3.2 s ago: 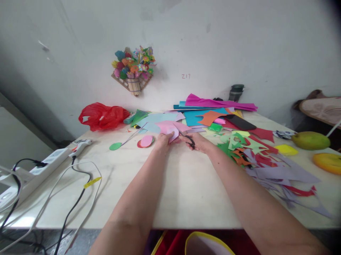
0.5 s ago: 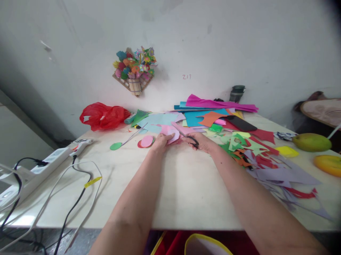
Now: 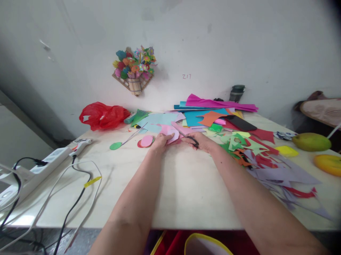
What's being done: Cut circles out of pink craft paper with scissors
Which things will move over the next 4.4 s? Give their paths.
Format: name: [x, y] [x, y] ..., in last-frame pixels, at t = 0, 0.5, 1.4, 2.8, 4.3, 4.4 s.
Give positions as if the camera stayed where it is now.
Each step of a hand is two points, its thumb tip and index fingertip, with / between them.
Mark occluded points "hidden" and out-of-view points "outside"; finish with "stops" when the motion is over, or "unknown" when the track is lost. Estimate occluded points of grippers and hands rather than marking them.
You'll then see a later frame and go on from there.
left hand: [176, 133]/[172, 134] [176, 134]/[172, 136] [177, 135]/[173, 137] [180, 136]/[180, 138] stops

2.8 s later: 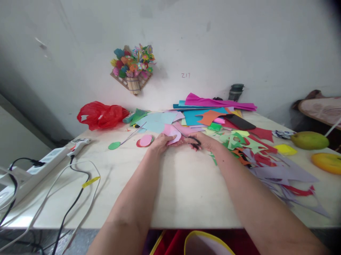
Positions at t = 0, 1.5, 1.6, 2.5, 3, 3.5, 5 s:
black-handled scissors: [192, 140] [192, 140] [192, 140] [194, 141] [195, 141] [197, 142] [206, 142]
right hand: [183, 140]/[189, 144] [183, 141]/[189, 144] [183, 141]/[190, 143] [185, 143]/[193, 144] [188, 144]/[193, 144] [190, 145]/[194, 145] [192, 134]/[195, 139]

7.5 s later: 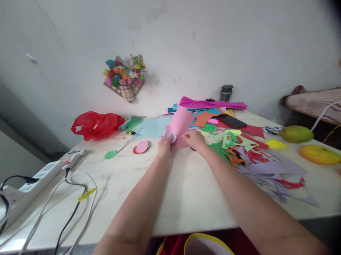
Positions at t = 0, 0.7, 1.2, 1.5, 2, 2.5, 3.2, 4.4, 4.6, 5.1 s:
black-handled scissors: [193, 148] [194, 142] [207, 125] [192, 126] [184, 142] [182, 142] [176, 143] [179, 141] stops
lavender paper circle: [172, 138] [166, 137] [165, 138] [165, 138] [164, 137] [165, 136] [164, 136] [166, 135] stops
left hand: [174, 133]/[172, 135] [167, 134]/[164, 134] [167, 134]/[164, 135] [166, 134]/[163, 134] [164, 134]/[162, 134] [166, 133]/[163, 133] [163, 134]/[162, 135] [168, 133]/[168, 135] stops
right hand: [183, 136]/[184, 140] [197, 142]/[196, 140] [205, 123]/[207, 122] [188, 122]/[188, 127] [179, 144]/[184, 148] [176, 143]/[183, 147] [172, 148]/[177, 147] [170, 141]/[177, 145] stops

